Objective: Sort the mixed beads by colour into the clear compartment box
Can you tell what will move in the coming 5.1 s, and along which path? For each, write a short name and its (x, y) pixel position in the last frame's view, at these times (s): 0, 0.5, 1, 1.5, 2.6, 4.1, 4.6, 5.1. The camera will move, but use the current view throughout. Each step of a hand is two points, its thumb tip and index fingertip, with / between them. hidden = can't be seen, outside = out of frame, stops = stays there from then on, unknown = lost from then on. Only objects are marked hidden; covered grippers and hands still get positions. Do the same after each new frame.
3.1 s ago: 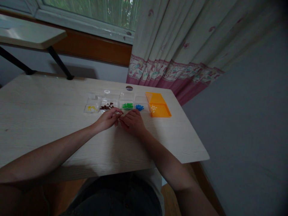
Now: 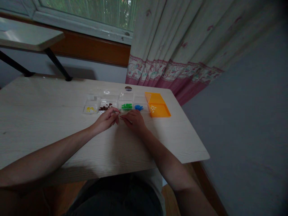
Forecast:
left hand: (120, 113)/(120, 113) (119, 117)/(121, 115) (121, 121)/(124, 117) (122, 124)/(124, 121) (119, 115)/(120, 114) (123, 125)/(125, 123) (122, 124)/(122, 124) (120, 116)/(119, 117)
right hand: (123, 118)/(121, 118) (154, 104)/(153, 105) (155, 104)/(153, 105) (142, 106)/(142, 107) (124, 119)/(122, 116) (148, 105)/(147, 105) (131, 114)/(129, 114) (124, 119)/(121, 114)

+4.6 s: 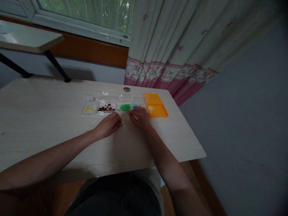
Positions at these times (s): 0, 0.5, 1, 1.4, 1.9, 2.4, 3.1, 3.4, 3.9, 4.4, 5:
left hand: (121, 124)/(121, 124) (118, 116)/(117, 117) (117, 114)/(118, 115) (118, 122)/(117, 119) (118, 115)/(116, 119) (118, 114)/(115, 119) unknown
right hand: (129, 114)/(128, 114) (123, 119)/(119, 114) (124, 115)/(121, 113) (127, 114)/(125, 113) (124, 117)/(121, 114) (119, 119)/(118, 118) (141, 106)/(140, 106) (152, 106)/(152, 106) (152, 105)/(152, 105) (133, 110)/(132, 111) (124, 117)/(121, 115)

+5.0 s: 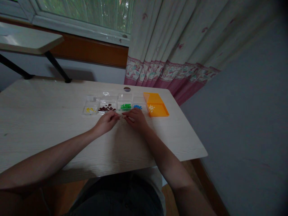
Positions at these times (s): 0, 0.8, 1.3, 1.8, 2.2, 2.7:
left hand: (119, 116)/(117, 120) (118, 114)/(116, 121) (118, 114)/(116, 120) (119, 117)/(118, 120) (119, 118)/(120, 119) (122, 124)/(123, 123)
right hand: (124, 117)/(122, 115) (119, 119)/(118, 119) (150, 103)/(149, 103) (157, 105)/(155, 105) (157, 104)/(155, 104) (150, 104)/(148, 104)

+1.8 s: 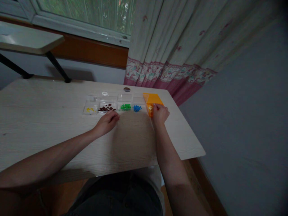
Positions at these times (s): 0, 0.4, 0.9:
left hand: (119, 117)/(118, 120) (119, 118)/(120, 119) (122, 124)/(123, 123)
right hand: (156, 105)/(155, 105) (156, 105)/(154, 105) (149, 105)/(148, 104)

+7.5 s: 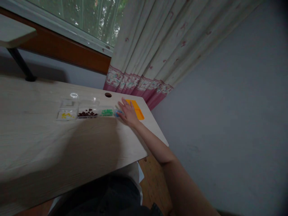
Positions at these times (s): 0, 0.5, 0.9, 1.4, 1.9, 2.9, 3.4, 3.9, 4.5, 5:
right hand: (116, 113)/(117, 103) (95, 103)/(89, 100) (88, 122)/(87, 112) (79, 110)/(77, 102) (70, 106)/(66, 101) (117, 105)/(117, 98) (134, 107)/(138, 109) (140, 111)/(139, 108) (136, 116)/(135, 110) (122, 119)/(121, 109)

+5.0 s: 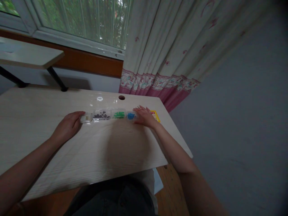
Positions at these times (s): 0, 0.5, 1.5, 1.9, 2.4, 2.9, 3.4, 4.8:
clear box of yellow beads: (87, 118) (86, 118) (85, 118) (82, 117) (82, 113) (94, 113) (118, 109) (148, 100)
clear box of brown beads: (102, 115) (102, 115) (102, 115) (102, 115) (102, 115) (101, 121) (119, 118) (145, 106)
clear box of green beads: (119, 115) (119, 115) (118, 112) (100, 113) (100, 115) (100, 117) (119, 114) (147, 104)
clear box of blue beads: (132, 116) (137, 108) (149, 115) (149, 115) (149, 115) (149, 115) (149, 115) (146, 109)
orange hinged case: (155, 116) (155, 116) (155, 116) (155, 116) (155, 116) (155, 116) (155, 116) (146, 112)
left hand: (80, 120)/(84, 113) (80, 119)/(85, 113) (83, 119)/(86, 113) (86, 124)/(87, 113) (90, 118)/(88, 107) (96, 125)/(92, 103) (116, 121)/(115, 98) (140, 113)/(136, 99)
right hand: (135, 122)/(134, 111) (139, 114)/(138, 103) (118, 116)/(117, 105) (103, 120)/(97, 106) (101, 123)/(96, 109) (105, 126)/(106, 104) (124, 122)/(126, 100) (149, 115)/(154, 104)

